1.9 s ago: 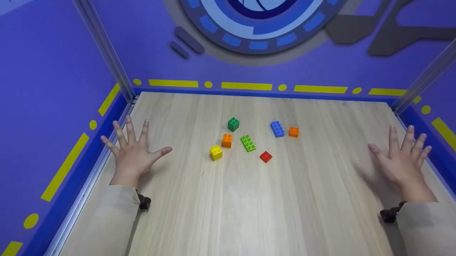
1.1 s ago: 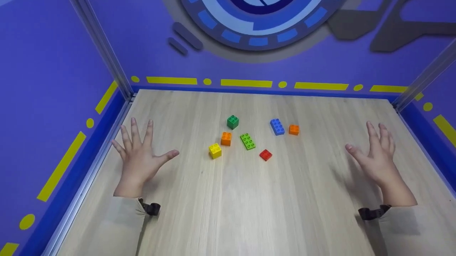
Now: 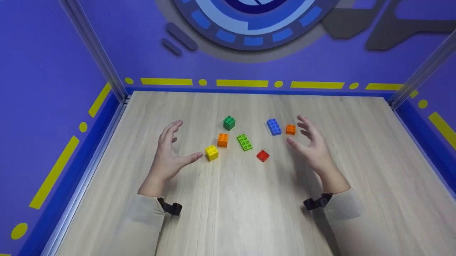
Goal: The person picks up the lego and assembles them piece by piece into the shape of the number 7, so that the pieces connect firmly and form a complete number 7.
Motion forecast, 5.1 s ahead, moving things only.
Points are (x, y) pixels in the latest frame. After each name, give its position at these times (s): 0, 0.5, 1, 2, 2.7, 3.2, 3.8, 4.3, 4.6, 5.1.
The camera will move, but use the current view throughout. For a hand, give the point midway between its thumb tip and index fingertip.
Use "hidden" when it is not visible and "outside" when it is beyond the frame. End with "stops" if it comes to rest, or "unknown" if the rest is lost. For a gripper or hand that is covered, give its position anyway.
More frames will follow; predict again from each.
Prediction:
yellow square brick: (212, 153) (212, 153) (212, 153) (212, 152) (212, 152) (216, 153) (239, 154) (249, 159) (254, 167) (255, 171)
tall orange square brick: (222, 140) (222, 140) (222, 140) (222, 138) (239, 147) (254, 154) (255, 171) (253, 179) stops
left hand: (195, 140) (208, 144) (212, 146) (217, 154) (216, 154) (220, 154) (242, 157) (252, 161) (257, 168) (259, 172)
right hand: (295, 130) (262, 133) (240, 136) (226, 139) (242, 148) (257, 156) (258, 173) (255, 181) stops

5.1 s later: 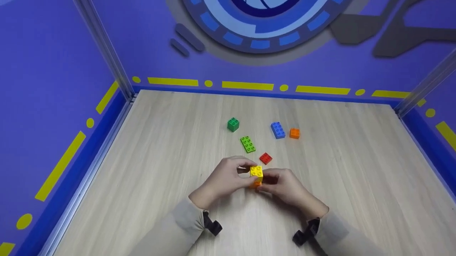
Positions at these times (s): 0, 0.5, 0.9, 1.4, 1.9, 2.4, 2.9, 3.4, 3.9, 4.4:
left hand: (261, 174) (262, 178) (262, 178) (264, 178) (262, 177) (263, 178) (261, 176) (256, 169) (234, 135) (234, 125)
right hand: (256, 184) (257, 184) (257, 182) (258, 182) (259, 183) (258, 182) (263, 175) stops

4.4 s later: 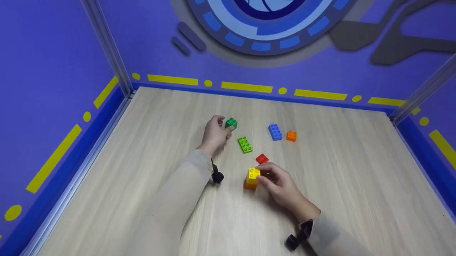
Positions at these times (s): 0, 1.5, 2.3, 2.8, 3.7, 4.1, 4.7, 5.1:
dark green square brick: (231, 124) (247, 145) (258, 165) (258, 170) stops
left hand: (232, 124) (247, 145) (257, 164) (259, 171) (257, 171) (262, 171) stops

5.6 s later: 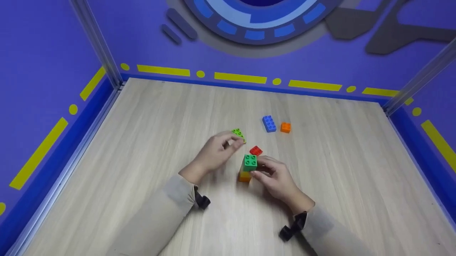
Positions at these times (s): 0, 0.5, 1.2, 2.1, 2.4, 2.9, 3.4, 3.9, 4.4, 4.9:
lime green long plate: (239, 134) (239, 134) (240, 139) (242, 132) (245, 141) (245, 152) (245, 156) stops
left hand: (247, 144) (239, 133) (239, 141) (239, 137) (243, 146) (244, 157) (243, 161) stops

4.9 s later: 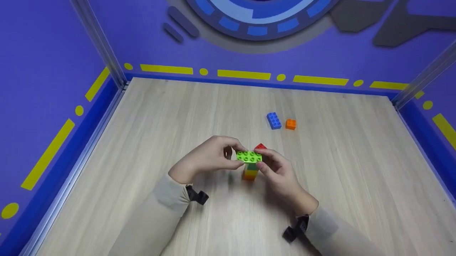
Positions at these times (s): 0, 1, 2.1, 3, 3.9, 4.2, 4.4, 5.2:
red square plate: (261, 146) (261, 146) (258, 147) (247, 147) (238, 144) (231, 143) (226, 143) (230, 154)
left hand: (247, 162) (255, 144) (263, 151) (249, 148) (242, 149) (237, 147) (233, 148) (240, 158)

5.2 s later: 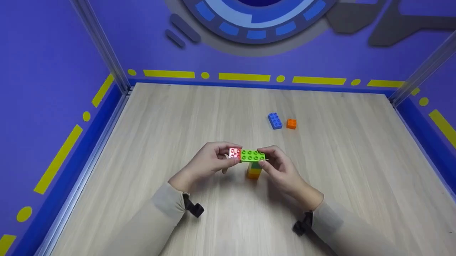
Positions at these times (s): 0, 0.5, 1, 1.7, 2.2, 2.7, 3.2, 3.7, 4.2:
blue long brick: (275, 121) (275, 121) (275, 121) (275, 121) (273, 119) (271, 121) (267, 121) (256, 128) (249, 142)
right hand: (261, 159) (261, 159) (261, 156) (282, 122) (279, 126) (280, 126) (274, 127) (265, 133) (259, 147)

